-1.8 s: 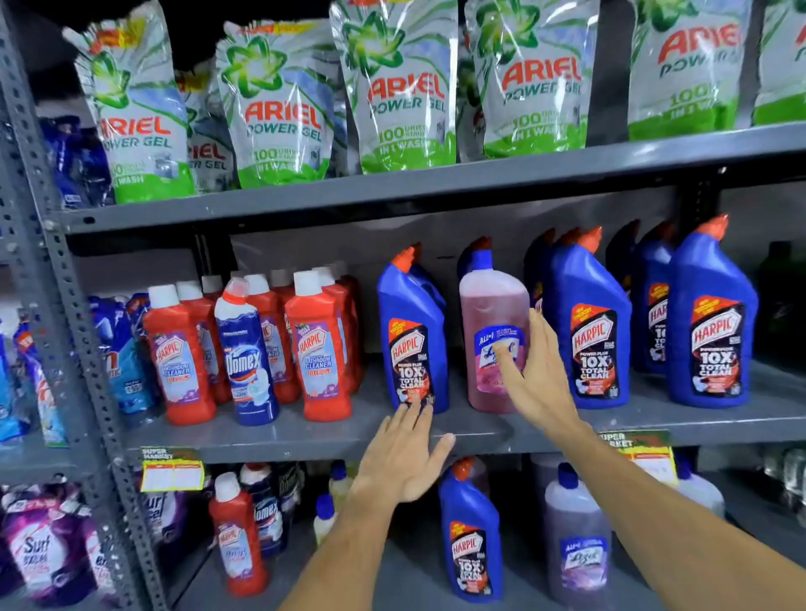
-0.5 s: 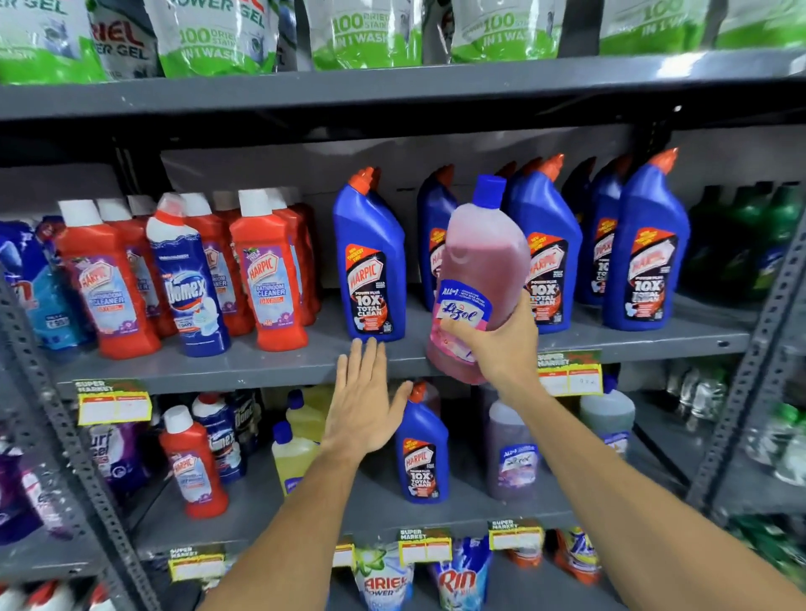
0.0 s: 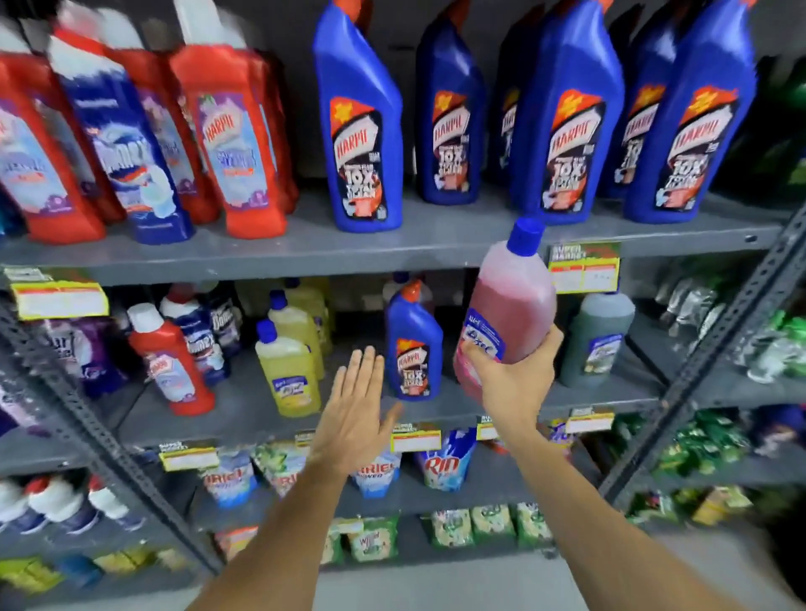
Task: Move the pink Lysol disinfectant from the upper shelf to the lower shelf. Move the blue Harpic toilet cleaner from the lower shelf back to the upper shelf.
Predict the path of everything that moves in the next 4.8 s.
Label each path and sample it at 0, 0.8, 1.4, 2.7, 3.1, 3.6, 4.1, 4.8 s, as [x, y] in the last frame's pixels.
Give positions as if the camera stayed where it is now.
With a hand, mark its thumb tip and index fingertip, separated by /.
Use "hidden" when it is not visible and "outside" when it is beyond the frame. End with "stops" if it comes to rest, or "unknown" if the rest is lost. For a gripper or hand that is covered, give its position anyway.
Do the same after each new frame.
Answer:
pink Lizol disinfectant bottle: [506, 315] [464, 341] stops
blue Harpic toilet cleaner bottle: [413, 344] [413, 344] [413, 344] [409, 352] [417, 366] [408, 292] [460, 111] [461, 141]
left hand: [400, 403]/[377, 357] [383, 424]/[369, 396] [382, 422]/[368, 397] [379, 423]/[366, 397] [377, 418]/[359, 389] [328, 303]/[292, 263] [386, 249]/[364, 226] [384, 247]/[366, 232]
right hand: [468, 345]/[525, 319] [446, 375]/[482, 352] [447, 380]/[472, 365] [401, 359]/[418, 322] [408, 379]/[427, 348] [407, 303]/[415, 261] [452, 70]/[468, 38] [442, 227]/[487, 164]

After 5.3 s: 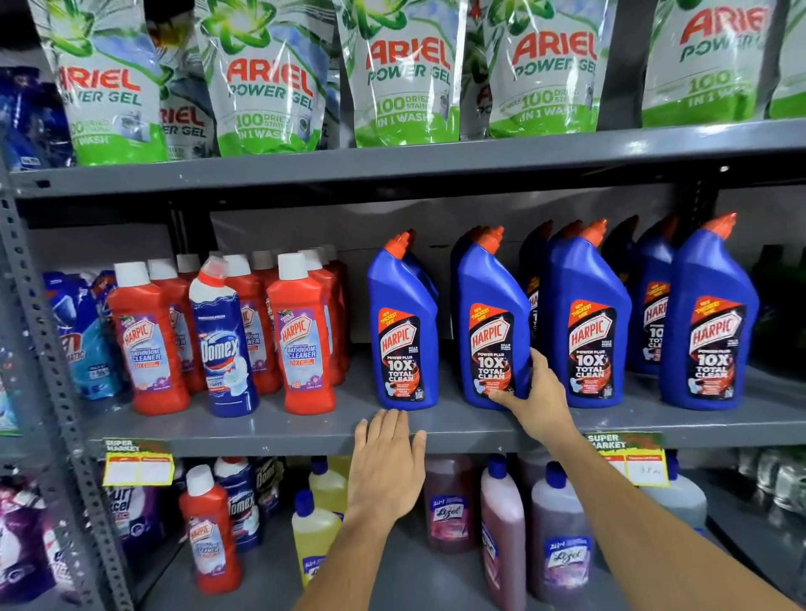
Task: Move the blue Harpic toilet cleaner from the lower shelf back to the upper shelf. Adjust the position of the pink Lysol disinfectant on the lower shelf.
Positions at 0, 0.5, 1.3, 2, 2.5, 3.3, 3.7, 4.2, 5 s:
pink Lizol disinfectant bottle: [502, 535] [502, 535] [502, 535] [502, 535] [496, 524] [470, 530] [462, 528] [459, 524] [458, 521]
left hand: [418, 430]/[402, 407] [417, 430]/[402, 406] [415, 430]/[404, 406] [408, 596]/[391, 548] outside/[382, 579] stops
right hand: [490, 395]/[524, 352] [486, 397]/[522, 355] [490, 388]/[514, 370] [472, 542]/[512, 491] [481, 555]/[520, 541] outside/[480, 574] [459, 610]/[469, 577] [459, 603]/[469, 566] [458, 603]/[471, 568]

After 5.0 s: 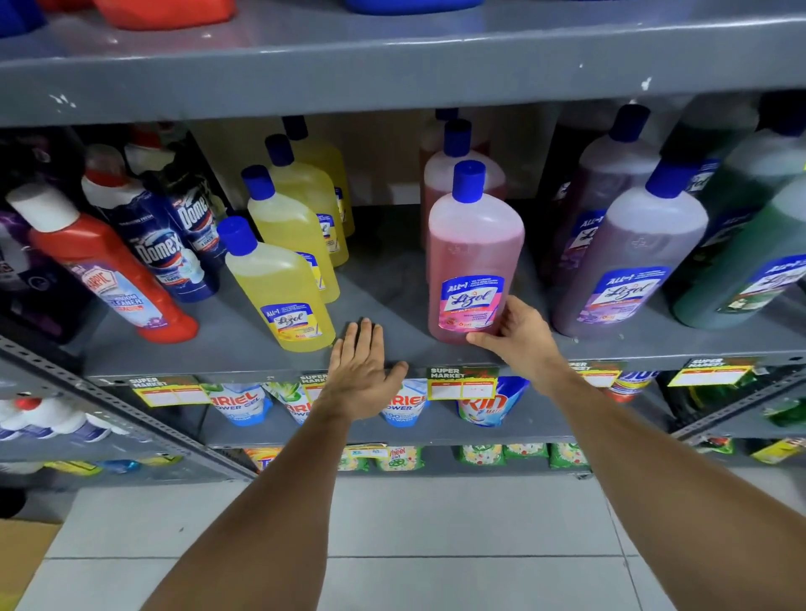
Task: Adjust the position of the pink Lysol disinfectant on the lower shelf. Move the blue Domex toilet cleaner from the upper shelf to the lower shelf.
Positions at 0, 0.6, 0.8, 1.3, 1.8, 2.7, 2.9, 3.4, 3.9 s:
pink Lizol disinfectant bottle: [472, 258] [463, 277] stops
blue Domex toilet cleaner bottle: [18, 15] [18, 15] [18, 15] [18, 15] outside outside outside [119, 258] [223, 277]
left hand: [400, 361]/[373, 323] [344, 288]/[276, 229] [109, 154]/outside outside outside outside outside [80, 362]/[37, 315] [144, 369]/[115, 335]
right hand: [468, 342]/[484, 308] [416, 252]/[456, 161] [274, 57]/outside outside outside outside outside outside/[22, 248] [172, 324]/[207, 268]

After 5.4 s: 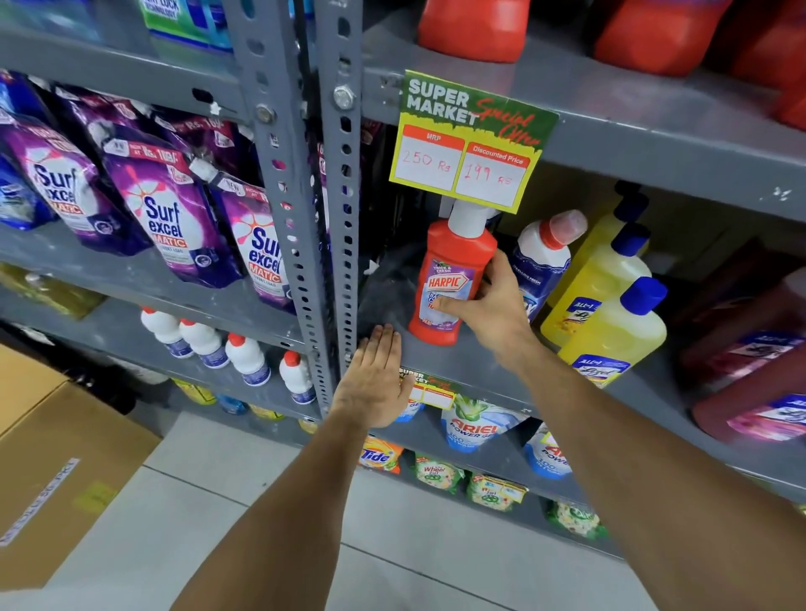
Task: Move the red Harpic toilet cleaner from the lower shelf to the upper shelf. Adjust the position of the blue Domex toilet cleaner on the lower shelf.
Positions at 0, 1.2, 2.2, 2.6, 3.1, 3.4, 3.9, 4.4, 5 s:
red Harpic cleaner bottle: [450, 277] [744, 97] outside outside outside outside outside outside outside
left hand: [410, 372]/[392, 329] [505, 238]/[448, 138] [543, 116]/[496, 57] [544, 117]/[495, 54] [542, 119]/[490, 59] [544, 119]/[494, 62] [545, 120]/[496, 56] [539, 178]/[481, 62] [413, 372]/[389, 334]
right hand: [433, 305]/[470, 258] [774, 183]/outside [698, 60]/outside [678, 63]/outside [655, 74]/outside [652, 69]/outside [656, 63]/outside [690, 142]/outside [485, 329]/[533, 297]

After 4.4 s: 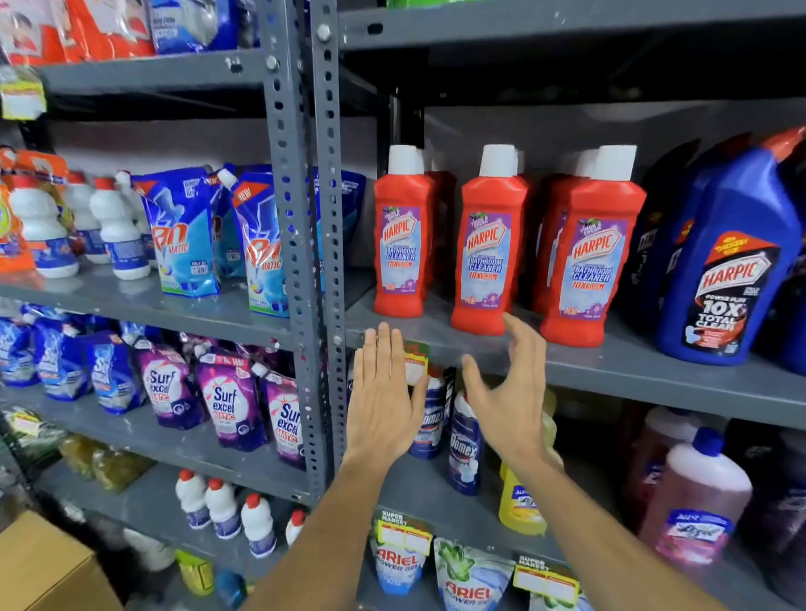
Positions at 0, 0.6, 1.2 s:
left hand: [422, 372]/[391, 329] [392, 513]/[374, 482] [391, 514]/[373, 485]
right hand: [470, 358]/[505, 315] [441, 470]/[477, 444] [428, 481]/[449, 459]

